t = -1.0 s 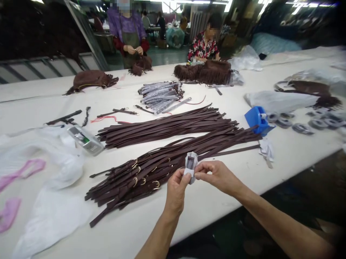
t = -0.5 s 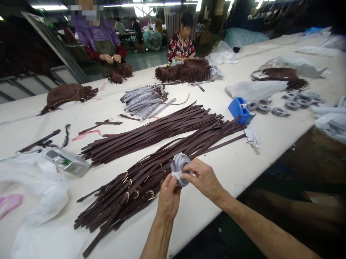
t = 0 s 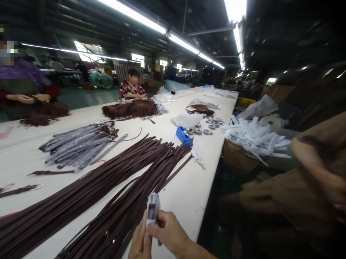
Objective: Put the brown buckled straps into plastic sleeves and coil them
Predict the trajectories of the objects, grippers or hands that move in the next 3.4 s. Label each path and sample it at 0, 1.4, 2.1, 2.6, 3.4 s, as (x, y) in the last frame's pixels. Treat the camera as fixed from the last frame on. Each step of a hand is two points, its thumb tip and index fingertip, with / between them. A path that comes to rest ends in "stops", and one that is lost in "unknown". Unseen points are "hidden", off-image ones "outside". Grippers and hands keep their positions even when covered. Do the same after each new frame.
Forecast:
coiled brown strap in plastic sleeve: (153, 210) (198, 136) hidden hidden hidden
right hand: (143, 229)/(148, 231) (197, 141)/(197, 140) outside outside unknown

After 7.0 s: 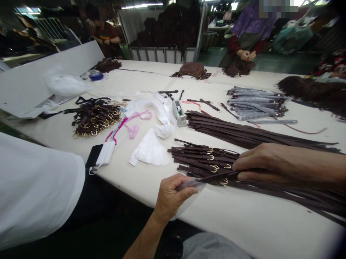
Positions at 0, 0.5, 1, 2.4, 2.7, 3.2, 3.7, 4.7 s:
brown strap with gold buckle: (232, 174) (223, 180) (217, 183) (219, 184) (216, 181) (214, 177) (214, 178) (208, 175)
long translucent plastic sleeve: (188, 196) (194, 197) (197, 195) (200, 193) (199, 191) (196, 188) (199, 188) (199, 183)
left hand: (197, 190)/(195, 185) (201, 185)/(203, 181) (202, 185)/(205, 185) (200, 180)/(199, 186) (203, 182)/(202, 187) (198, 178)/(198, 182) (204, 176)/(203, 180) (211, 186)/(207, 179)
right hand: (240, 177)/(250, 183) (233, 182)/(237, 186) (227, 180)/(229, 185) (234, 183)/(225, 178) (230, 183)/(226, 180) (231, 179)/(224, 177) (226, 187)/(216, 172) (221, 172)/(217, 174)

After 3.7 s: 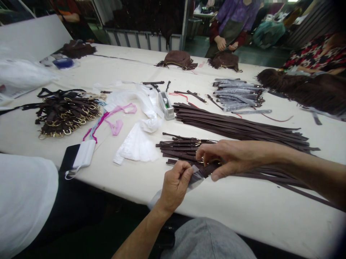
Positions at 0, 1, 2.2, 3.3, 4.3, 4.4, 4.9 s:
brown strap with gold buckle: (201, 171) (195, 168) (193, 171) (198, 162) (193, 164) (192, 159) (196, 166)
long translucent plastic sleeve: (187, 183) (187, 177) (188, 181) (173, 189) (181, 195) (180, 194) (205, 190)
left hand: (191, 170)/(191, 174) (199, 179)/(195, 172) (192, 167)/(194, 170) (185, 162)/(184, 168) (190, 164)/(190, 167) (187, 162)/(188, 166) (181, 146)/(187, 148)
right hand: (213, 179)/(203, 165) (208, 164)/(204, 166) (203, 167)/(203, 165) (225, 152)/(231, 151) (198, 150)/(195, 151) (202, 136)/(194, 144) (196, 161)/(197, 173)

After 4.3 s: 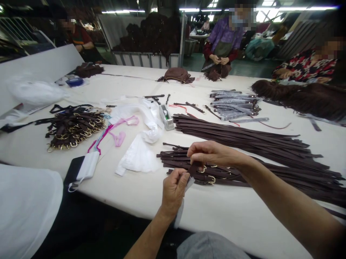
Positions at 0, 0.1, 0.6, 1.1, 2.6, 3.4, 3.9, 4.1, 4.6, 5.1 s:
brown strap with gold buckle: (190, 173) (189, 169) (193, 175) (239, 177) (216, 156) (224, 58) (265, 146) (252, 153) (215, 124) (193, 127)
long translucent plastic sleeve: (180, 205) (179, 204) (202, 199) (254, 190) (217, 165) (213, 96) (280, 148) (259, 144) (219, 143) (197, 138)
left hand: (188, 174)/(189, 177) (184, 172)/(186, 176) (178, 157)/(184, 158) (223, 170)/(226, 184) (177, 115)/(165, 135) unknown
right hand: (192, 160)/(191, 162) (197, 147)/(191, 154) (192, 170)/(195, 182) (234, 170)/(232, 166) (193, 126)/(187, 119) (185, 143)/(175, 138) (332, 160)/(289, 129) (264, 126)/(260, 130) (213, 177)/(184, 174) (207, 180)/(194, 176)

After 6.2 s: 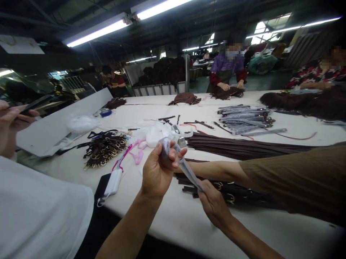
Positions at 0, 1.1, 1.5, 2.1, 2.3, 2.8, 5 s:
brown strap with gold buckle: (176, 157) (187, 183) (182, 190) (184, 178) (190, 181) (198, 192) hidden
long translucent plastic sleeve: (183, 165) (189, 176) (184, 189) (189, 188) (197, 190) (203, 193) hidden
left hand: (162, 144)/(174, 145) (185, 188)/(189, 202) (178, 178)/(185, 197) (181, 167)/(185, 166) (190, 176)/(194, 174) (207, 201)/(207, 202) unknown
right hand: (199, 190)/(191, 179) (203, 161)/(192, 167) (186, 192)/(185, 194) (200, 210)/(197, 202) (211, 193)/(207, 195) (222, 198)/(205, 193) outside

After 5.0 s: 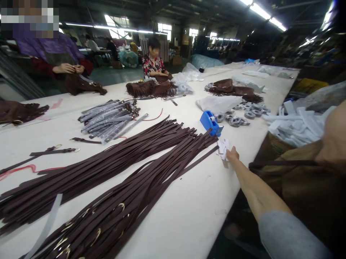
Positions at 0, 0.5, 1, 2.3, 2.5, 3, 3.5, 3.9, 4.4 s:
brown strap with gold buckle: hidden hidden (123, 256) outside outside outside (134, 257) stops
long translucent plastic sleeve: hidden hidden (124, 252) (130, 257) (132, 256) (133, 258) (135, 254) stops
small paper band strip: (225, 155) (230, 153) (221, 153) outside outside outside outside outside outside
right hand: (226, 149)/(229, 148) (233, 155)/(235, 155) (222, 160)/(220, 159) outside outside outside outside outside outside

